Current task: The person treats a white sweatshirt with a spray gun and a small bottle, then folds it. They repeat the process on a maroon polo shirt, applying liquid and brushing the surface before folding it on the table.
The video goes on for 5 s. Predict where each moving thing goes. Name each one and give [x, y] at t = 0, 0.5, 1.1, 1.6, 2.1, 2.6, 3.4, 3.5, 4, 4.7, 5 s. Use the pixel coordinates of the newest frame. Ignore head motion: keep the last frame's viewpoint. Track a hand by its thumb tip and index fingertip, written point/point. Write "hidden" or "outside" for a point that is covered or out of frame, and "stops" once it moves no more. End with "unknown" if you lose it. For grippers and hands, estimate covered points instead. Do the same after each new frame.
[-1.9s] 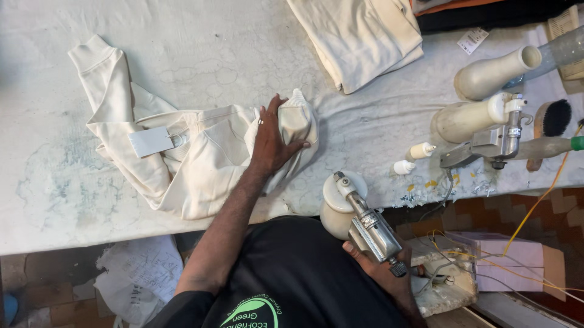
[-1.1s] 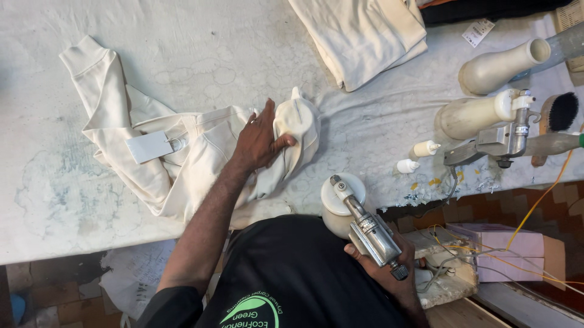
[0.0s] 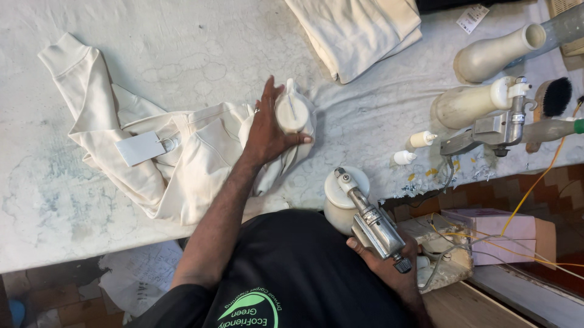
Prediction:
white sweatshirt: [185, 153] [187, 159] [184, 163] [185, 166] stops
metal spray gun with white canister: [365, 216] [361, 225] [357, 233] [358, 232] [358, 231] [359, 227] stops
left hand: [311, 143]/[269, 82] [305, 153]/[288, 113] [301, 160]/[284, 118] [305, 161]/[289, 124] [303, 156]/[286, 126] [307, 160]/[290, 129] [308, 161]/[286, 128] [307, 161]/[285, 128] [302, 161]/[288, 131] [309, 163]/[287, 129] [308, 162]/[284, 129]
right hand: [350, 242]/[363, 227] [345, 253]/[361, 237] [343, 263]/[359, 244] [344, 262]/[358, 245] [346, 263]/[361, 246] [347, 258]/[359, 242] [344, 251]/[357, 235] [344, 250]/[358, 234] [346, 251]/[360, 233] stops

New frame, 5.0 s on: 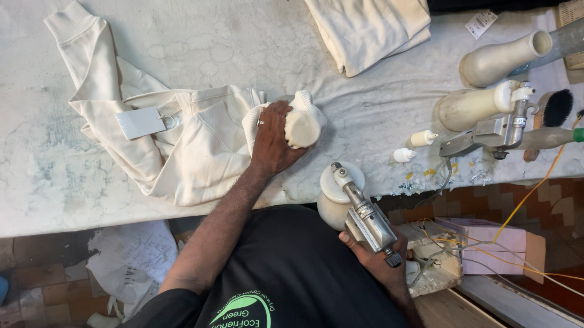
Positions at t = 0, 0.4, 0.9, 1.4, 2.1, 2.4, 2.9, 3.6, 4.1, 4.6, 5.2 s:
metal spray gun with white canister: [357, 209] [354, 211] [354, 214] [354, 208] [351, 195] [344, 192] [338, 191] [335, 195] [346, 197] [346, 198] [344, 202]
left hand: [310, 145]/[289, 108] [312, 145]/[291, 109] [310, 147]/[286, 109] [311, 124]/[284, 88] [308, 128]/[267, 87] [307, 129]/[265, 87] [305, 131]/[268, 90] [305, 136]/[259, 96] [312, 114]/[265, 69] [311, 120]/[261, 76] [317, 128]/[259, 79]
right hand: [342, 236]/[358, 223] [340, 240]/[357, 226] [337, 241]/[354, 230] [341, 234]/[356, 221] [335, 223]/[355, 219] [329, 219]/[346, 209] [325, 216]/[340, 204] [323, 222]/[340, 200] [332, 222]/[347, 210] [332, 224]/[347, 208] [332, 228]/[350, 206]

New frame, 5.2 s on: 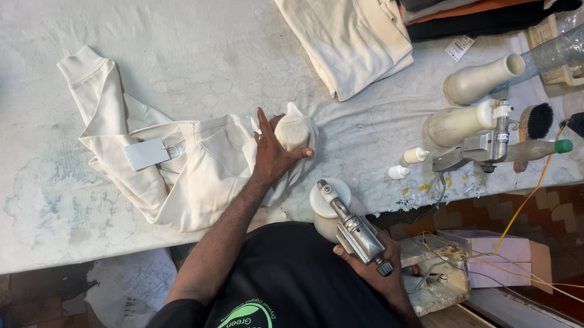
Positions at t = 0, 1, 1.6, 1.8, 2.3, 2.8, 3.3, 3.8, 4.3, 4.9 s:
white sweatshirt: [190, 163] [200, 166] [223, 170] [224, 171] [163, 192] [73, 220] outside [16, 170] [65, 165] [89, 169]
metal spray gun with white canister: [346, 224] [372, 184] [381, 154] [376, 150] [355, 157] stops
left hand: [315, 154]/[258, 110] [293, 100]/[287, 105] [252, 167]/[237, 152] [215, 178]/[205, 173] [48, 153]/[53, 118] outside outside outside outside outside
right hand: [336, 250]/[351, 228] [354, 207]/[359, 199] [368, 178]/[376, 171] [365, 182]/[374, 171] [224, 170]/[224, 152] [157, 156]/[148, 140] [223, 284]/[216, 259] [163, 115]/[167, 98] [238, 186]/[247, 188] [239, 186]/[246, 188]

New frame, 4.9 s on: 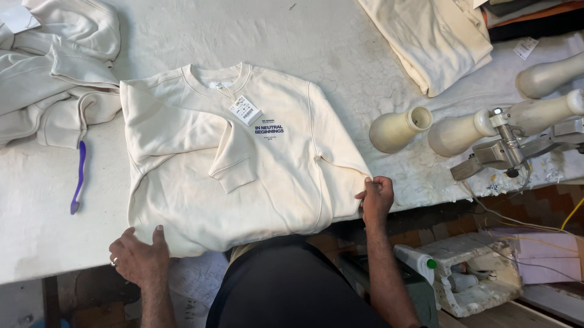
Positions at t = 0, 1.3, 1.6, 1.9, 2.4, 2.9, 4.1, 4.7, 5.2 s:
white sweatshirt: [242, 164] [230, 166] [234, 185] [250, 189] [239, 146] [237, 152] outside [427, 23] [427, 23]
white sweatshirt: hidden hidden hidden hidden hidden hidden hidden [59, 86] [24, 86]
left hand: [160, 232]/[127, 235] [153, 261]/[160, 258] [139, 279]/[142, 286] [168, 289]/[161, 293] [82, 191]/[94, 182] [165, 161]/[124, 150] outside [157, 130]/[146, 121] [95, 46]/[75, 28]
right hand: [369, 176]/[372, 178] [316, 249]/[311, 241] [339, 260]/[332, 238] [360, 270]/[355, 240] [370, 141]/[365, 119] [322, 166]/[342, 155] [495, 73]/[513, 73] [324, 196]/[322, 185] [308, 191]/[311, 178]

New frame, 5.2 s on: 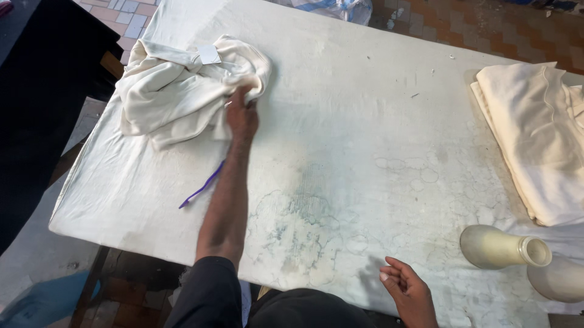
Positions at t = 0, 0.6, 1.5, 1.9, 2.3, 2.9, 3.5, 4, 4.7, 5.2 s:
white sweatshirt: [201, 109] [363, 204] [366, 224] [372, 238] [389, 252] [392, 251] [383, 256] [365, 274] [375, 283] [344, 262]
left hand: [257, 93]/[251, 77] [238, 197]/[230, 182] [336, 188]/[329, 175] [357, 249]/[360, 243] [316, 177]/[308, 170] [314, 171]/[293, 147] [316, 262]/[306, 253] [280, 295]/[268, 286] [311, 195]/[312, 187] unknown
right hand: [383, 273]/[387, 260] [397, 265]/[400, 256] [386, 264]/[380, 257] [384, 252]/[379, 236] [458, 306]/[445, 297] [457, 298]/[446, 292] [454, 298]/[446, 291] [471, 301]/[473, 309] [479, 311]/[480, 311] [512, 228]/[504, 221]

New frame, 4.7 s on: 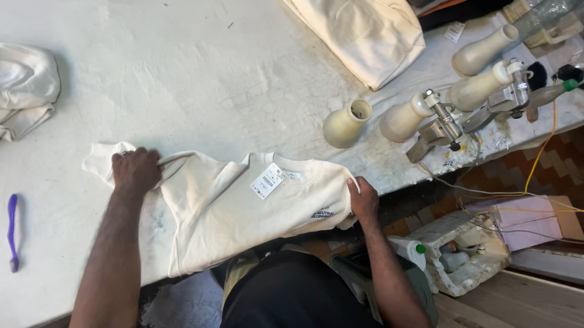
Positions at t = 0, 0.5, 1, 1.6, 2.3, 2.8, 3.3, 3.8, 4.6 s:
white sweatshirt: [255, 205] [210, 202] [216, 185] [206, 179] [190, 183] [191, 182] [187, 185] [196, 187] [211, 212]
right hand: [346, 178]/[350, 177] [315, 97]/[312, 94] [266, 183]/[267, 161] [213, 185]/[212, 166] [188, 197]/[184, 167] [187, 197]/[185, 167] [189, 184]/[188, 158] [165, 148]/[179, 144] [262, 225]/[253, 214]

